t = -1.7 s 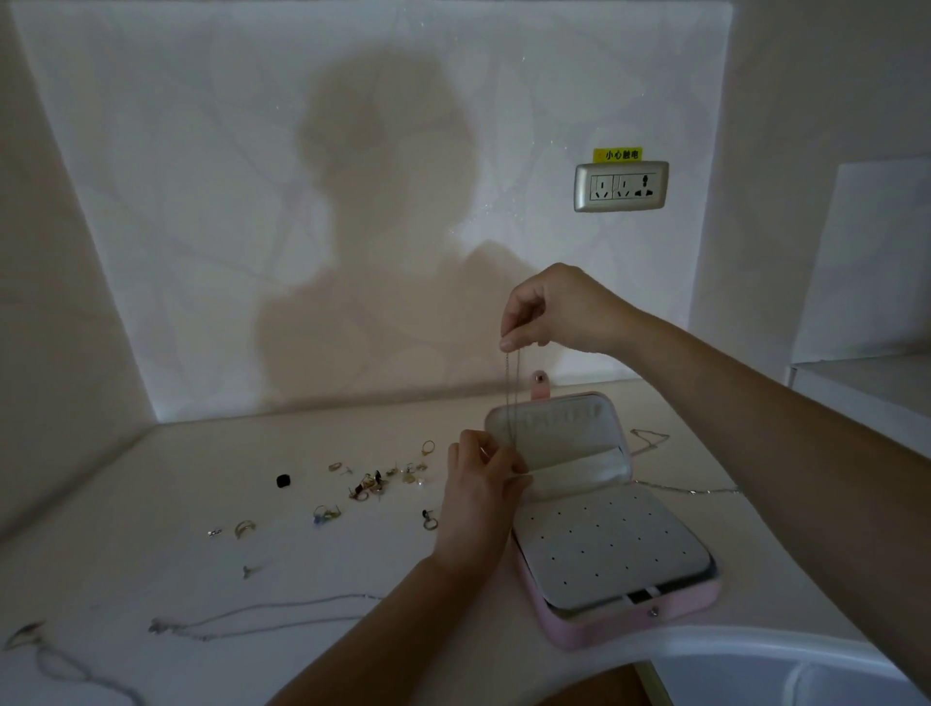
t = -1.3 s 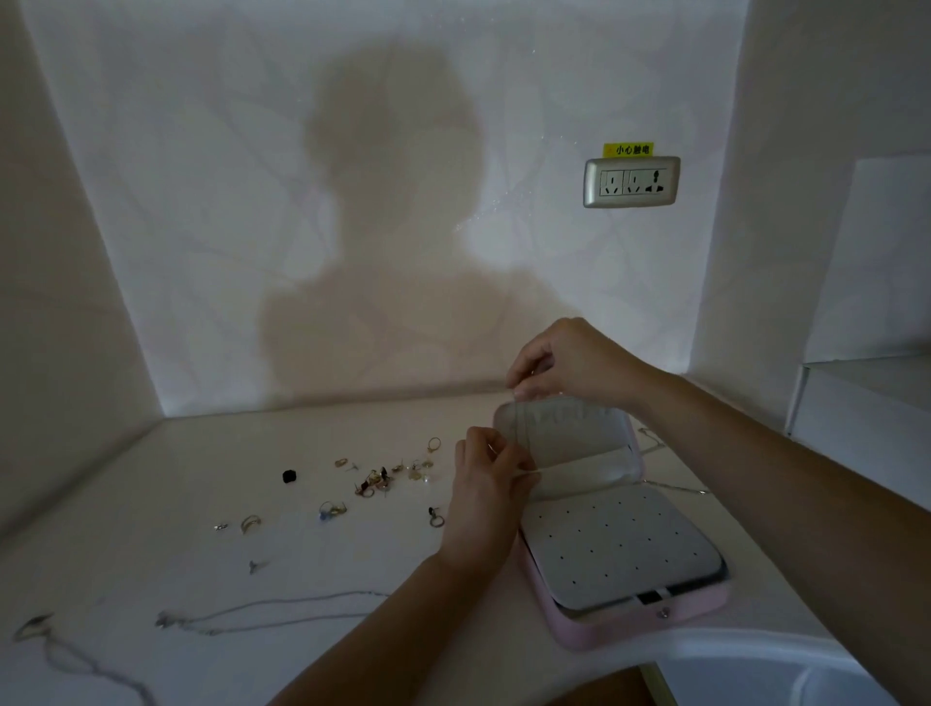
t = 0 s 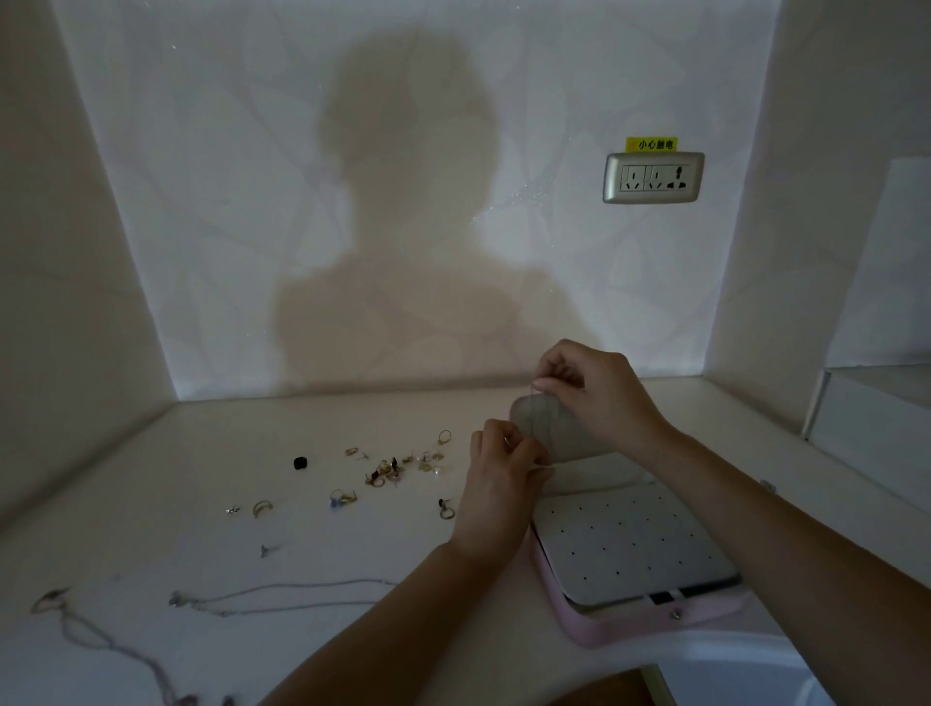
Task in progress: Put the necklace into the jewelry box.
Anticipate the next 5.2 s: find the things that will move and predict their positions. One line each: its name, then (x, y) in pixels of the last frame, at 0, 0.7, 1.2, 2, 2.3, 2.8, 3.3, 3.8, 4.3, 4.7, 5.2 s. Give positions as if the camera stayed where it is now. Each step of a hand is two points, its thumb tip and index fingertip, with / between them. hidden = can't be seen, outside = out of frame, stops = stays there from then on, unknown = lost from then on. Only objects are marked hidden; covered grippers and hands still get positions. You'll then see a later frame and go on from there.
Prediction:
thin chain necklace: (540, 422) (539, 426) (535, 431) (531, 453) (530, 461) stops
silver pendant necklace: (291, 597) (291, 597) (291, 597) (291, 597) (291, 597) (263, 612) (271, 621) (280, 630) (367, 649) (482, 542) (543, 416)
left hand: (541, 473)/(535, 459) (544, 468)/(537, 459) (541, 471)/(534, 457) (299, 530)/(294, 519) (241, 571)/(224, 565) (209, 587)/(197, 580) (198, 592)/(127, 605) (199, 604)/(164, 619) (363, 477)/(359, 504) (451, 369)/(454, 392) (480, 296)/(501, 311)
right hand: (533, 383)/(536, 380) (534, 406)/(534, 402) (537, 411)/(525, 401) (421, 485)/(418, 486) (337, 569)/(359, 548) (345, 587)/(352, 586) (379, 582)/(381, 585) (388, 582)/(386, 587) (358, 533)/(374, 510) (443, 425)/(464, 396) (513, 312)/(510, 290)

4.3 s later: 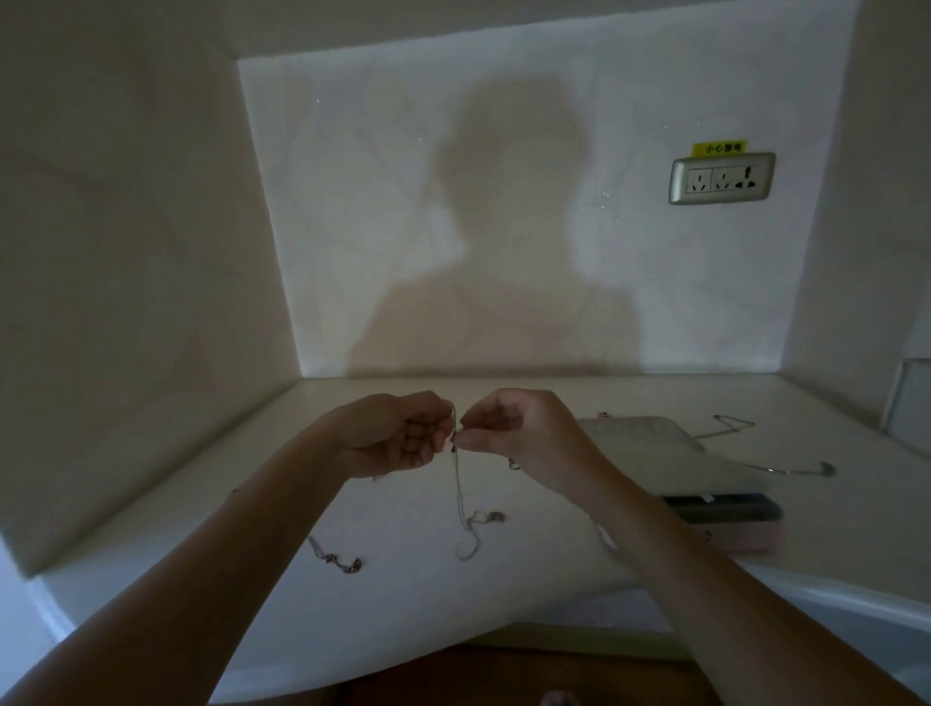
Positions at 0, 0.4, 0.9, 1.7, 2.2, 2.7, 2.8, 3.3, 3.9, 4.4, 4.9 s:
pink jewelry box: (678, 480) (678, 480) (678, 480) (678, 480) (667, 477) (662, 475) stops
silver pendant necklace: (460, 495) (540, 432) (589, 358) (602, 332) (593, 339) (609, 335) (613, 332) (636, 345) (621, 387) (609, 398) (607, 396)
left hand: (454, 409)/(451, 424) (520, 333)/(521, 345) (545, 280)/(561, 290) (572, 362)/(581, 379) (600, 447)/(589, 451) (594, 441)/(587, 439) (598, 437)/(586, 432) (605, 438)/(590, 428) stops
right hand: (451, 442)/(462, 429) (513, 370)/(529, 350) (569, 289)/(567, 272) (591, 243)/(580, 255) (590, 260)/(578, 266) (602, 238)/(591, 248) (606, 237)/(595, 247) (623, 274)/(613, 273) (613, 365)/(610, 355) (606, 388)/(602, 373) (600, 373)/(604, 374)

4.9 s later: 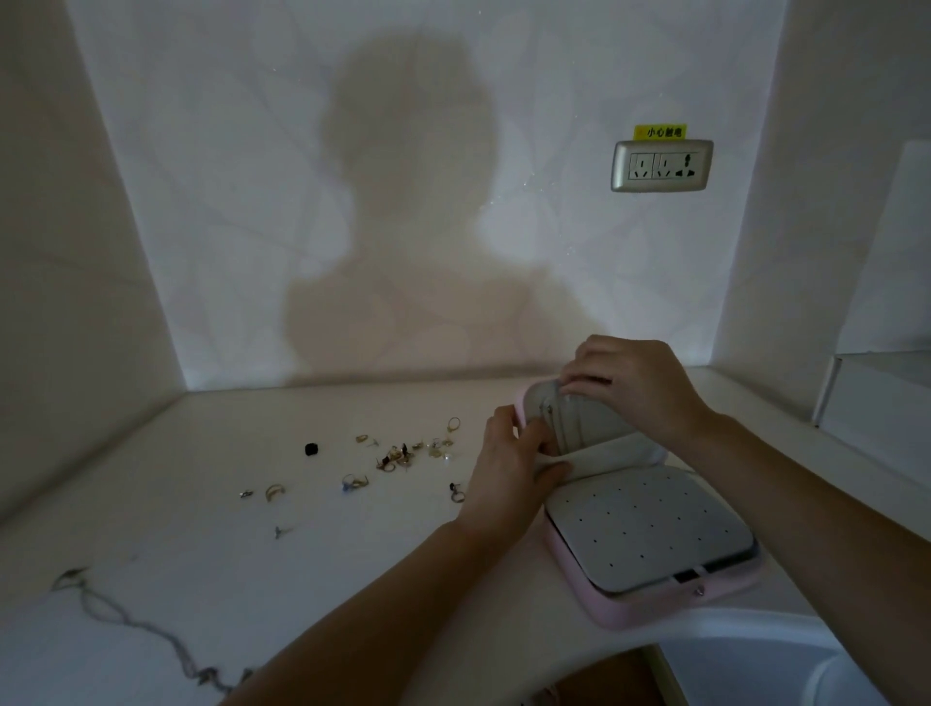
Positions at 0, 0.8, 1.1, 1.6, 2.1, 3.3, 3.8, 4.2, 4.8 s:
pink jewelry box: (637, 509) (621, 514) (621, 515) (618, 516) (621, 509) (618, 508) (614, 511) (613, 519) (628, 508)
silver pendant necklace: (572, 419) (565, 417) (564, 417) (568, 422) (570, 417) (566, 426) (563, 420) (545, 452) (545, 452)
left hand: (562, 458)/(541, 442) (559, 460)/(541, 442) (559, 463)/(539, 444) (557, 463)/(542, 444) (557, 461)/(542, 448) (555, 460)/(541, 445) (555, 460)/(541, 445) (552, 456)/(536, 445) (376, 491)/(381, 486)
right hand: (558, 387)/(561, 387) (565, 382)/(568, 377) (568, 388)/(569, 380) (564, 397)/(565, 385) (572, 392)/(571, 385) (571, 426)/(568, 417) (570, 438)/(573, 439) (581, 460)/(564, 454) (428, 470)/(412, 452)

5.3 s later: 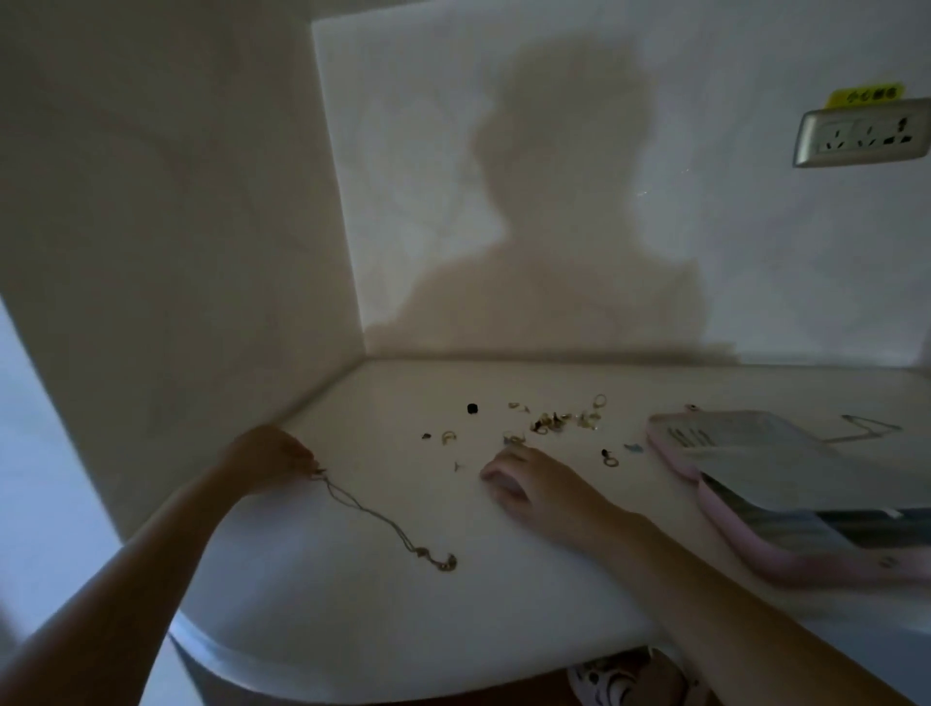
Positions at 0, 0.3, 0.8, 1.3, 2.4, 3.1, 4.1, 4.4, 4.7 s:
pink jewelry box: (797, 488) (797, 488) (797, 488) (797, 488) (797, 488) (813, 500) (826, 486) stops
dark chain necklace with charms: (381, 518) (386, 520) (406, 505) (491, 492) (703, 300) (814, 275) (866, 286) (873, 286) (873, 304)
left hand: (313, 466)/(309, 461) (318, 477)/(307, 480) (412, 430)/(415, 438) (506, 385)/(506, 392) (641, 269)/(654, 295) (744, 450)/(682, 453) (753, 429)/(709, 430) stops
right hand: (488, 477)/(478, 466) (491, 478)/(479, 467) (482, 479)/(476, 463) (508, 406)/(508, 408) (682, 183)/(678, 208) (752, 191)/(741, 206) (798, 227)/(779, 234) (804, 239)/(788, 239) (801, 285)/(785, 287)

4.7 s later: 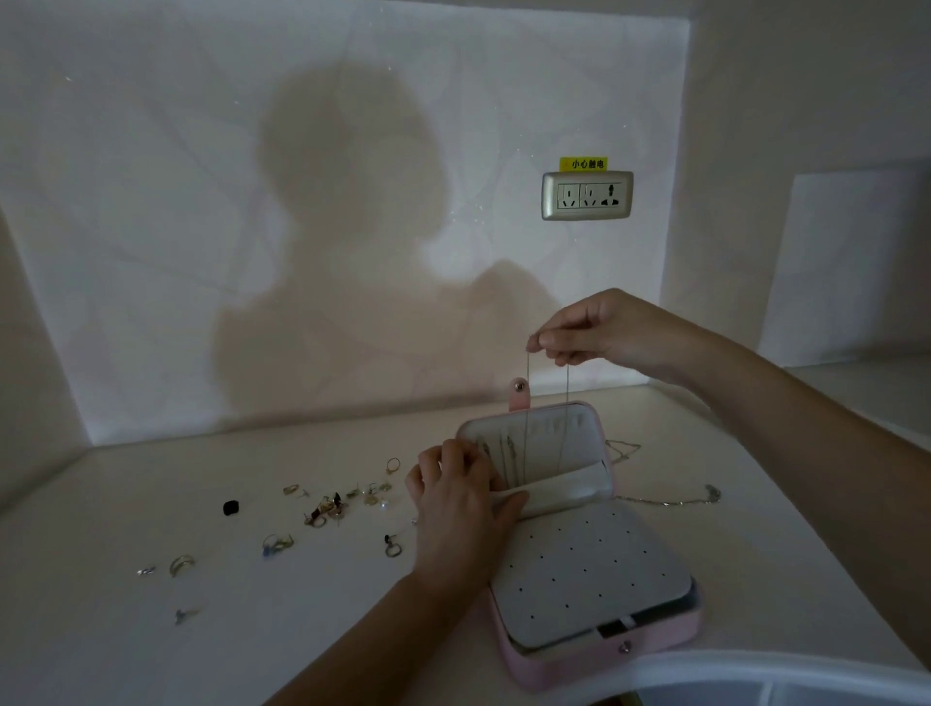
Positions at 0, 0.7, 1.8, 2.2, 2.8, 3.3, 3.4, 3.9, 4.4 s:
pink jewelry box: (579, 550) (583, 554) (571, 564) (579, 559) (534, 598) (517, 619) stops
dark chain necklace with charms: (545, 415) (533, 450) (506, 464) (523, 469) (455, 539) stops
shiny silver chain necklace: (666, 502) (666, 502) (666, 502) (666, 502) (666, 502) (619, 499) (616, 499) (620, 497) (561, 480)
left hand: (520, 487)/(487, 490) (522, 487)/(487, 488) (524, 487)/(488, 484) (523, 486)/(490, 488) (480, 513)/(457, 509) (446, 546)/(429, 539) (450, 551)/(436, 543) (495, 510)/(494, 514) (546, 433)/(549, 426)
right hand: (540, 342)/(528, 344) (526, 421)/(524, 412) (516, 429)/(531, 424) (533, 418)/(526, 430) (630, 478)/(628, 463) (602, 485)/(619, 495) (602, 482)/(622, 494) (590, 443)/(580, 422) (535, 401)/(520, 372)

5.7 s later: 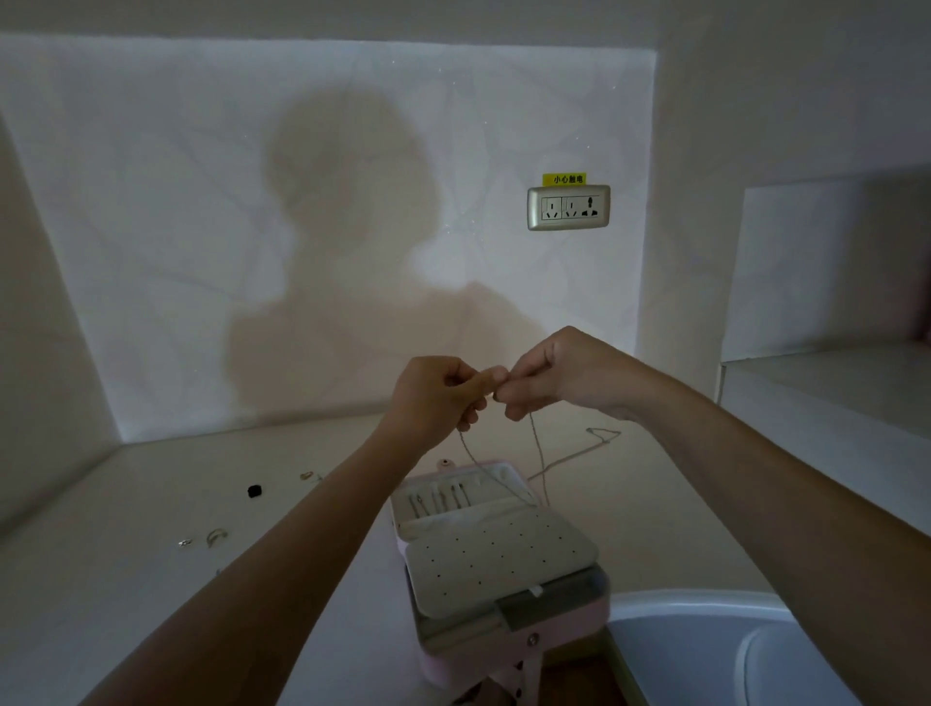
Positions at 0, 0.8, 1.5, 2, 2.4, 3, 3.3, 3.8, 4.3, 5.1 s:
pink jewelry box: (498, 568) (500, 564) (499, 556) (501, 557) (504, 557) (505, 563) (508, 567) (503, 571) (517, 584) (517, 584)
shiny silver chain necklace: (512, 459) (475, 397) (475, 426) (474, 455) (477, 452) (468, 476) (468, 476) hidden hidden hidden
rose gold chain necklace: (579, 451) (579, 451) (579, 451) (579, 451) (579, 451) (579, 451) (553, 458) (604, 477) (698, 495) (690, 516)
left hand: (503, 365)/(488, 395) (477, 493)/(455, 500) (472, 496)/(450, 501) (474, 495)/(451, 500) (475, 499)/(451, 501) (471, 489)/(456, 494) (462, 490)/(448, 499) (471, 493)/(479, 479) (594, 483)/(601, 468) (608, 526)/(585, 524)
right hand: (498, 397)/(498, 396) (474, 323)/(472, 329) (475, 366)/(467, 363) (473, 429)/(475, 420) (479, 427)/(483, 420) (560, 401)/(554, 396) (561, 450)/(562, 435) (613, 483)/(624, 457) (750, 483)/(735, 488) (689, 503)/(681, 487)

